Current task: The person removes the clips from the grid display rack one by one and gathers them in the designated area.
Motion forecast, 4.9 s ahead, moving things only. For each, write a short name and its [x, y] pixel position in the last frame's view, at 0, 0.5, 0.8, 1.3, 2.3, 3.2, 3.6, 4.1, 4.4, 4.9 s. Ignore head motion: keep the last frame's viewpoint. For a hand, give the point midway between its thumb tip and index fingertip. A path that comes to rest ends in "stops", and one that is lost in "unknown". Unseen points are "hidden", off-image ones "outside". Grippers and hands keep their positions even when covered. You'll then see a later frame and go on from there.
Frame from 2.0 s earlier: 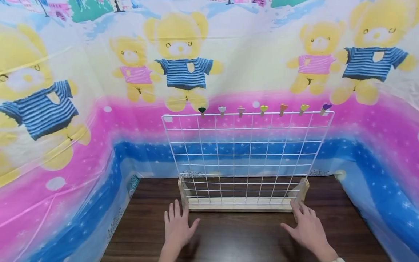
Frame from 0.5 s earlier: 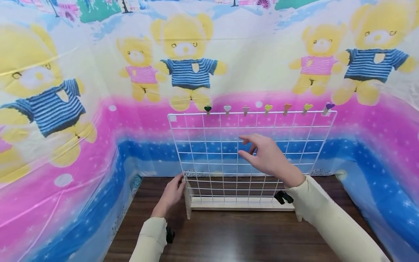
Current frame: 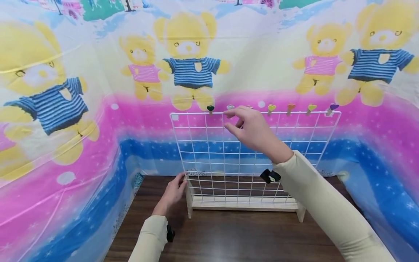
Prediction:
dark green heart clip: [211, 109] [211, 109] [211, 109] [211, 109] [220, 125] [224, 186] [223, 207] [221, 222] [221, 229] [219, 233]
right hand: [219, 122] [205, 110] [204, 110] [204, 111] [213, 125] [218, 183] [217, 202] [216, 216] [216, 221] [215, 226]

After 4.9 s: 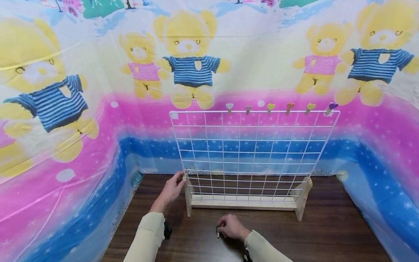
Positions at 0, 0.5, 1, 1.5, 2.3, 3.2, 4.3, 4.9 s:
right hand: [214, 225] [211, 224] [211, 223] [213, 219] [217, 202] [226, 163] [224, 112] [221, 109]

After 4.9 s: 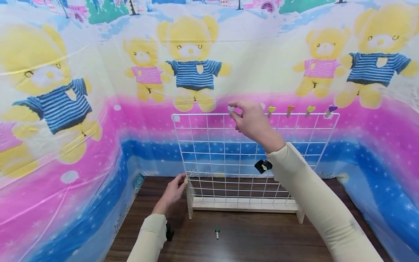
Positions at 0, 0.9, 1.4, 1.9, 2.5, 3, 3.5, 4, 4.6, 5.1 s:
white heart clip: [231, 110] [232, 111] [233, 130] [234, 156] [234, 189] [236, 206] [235, 218] [231, 228] [227, 232] [227, 233]
right hand: [223, 111] [223, 113] [226, 129] [227, 154] [227, 185] [228, 200] [227, 213] [225, 222] [221, 225] [221, 226]

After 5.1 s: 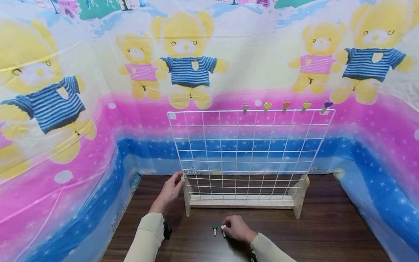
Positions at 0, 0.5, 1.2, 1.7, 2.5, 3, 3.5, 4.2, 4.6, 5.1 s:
right hand: [218, 223] [219, 222] [219, 221] [223, 217] [232, 192] [242, 171] [248, 145] [243, 114] [238, 110] [237, 110]

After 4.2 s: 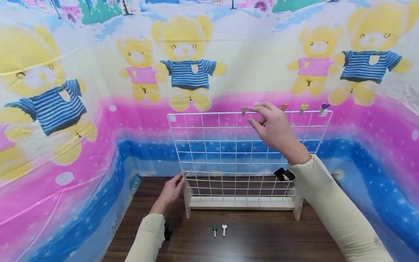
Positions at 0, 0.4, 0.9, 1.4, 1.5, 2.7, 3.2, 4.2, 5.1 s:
pink heart clip: [244, 111] [244, 111] [244, 111] [245, 111] [244, 111] [248, 150] [246, 179] [240, 212] [236, 227]
right hand: [242, 116] [237, 111] [236, 112] [236, 112] [236, 111] [239, 149] [238, 175] [232, 206] [229, 220]

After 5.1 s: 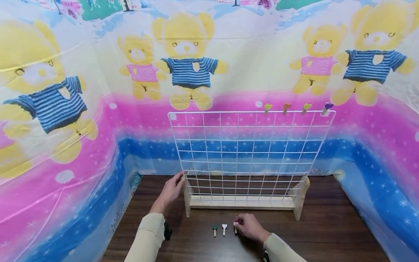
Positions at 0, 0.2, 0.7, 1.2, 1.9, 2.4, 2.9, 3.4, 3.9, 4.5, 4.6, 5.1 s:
right hand: [229, 219] [228, 220] [229, 220] [229, 219] [238, 205] [246, 181] [255, 146] [261, 112] [258, 108] stops

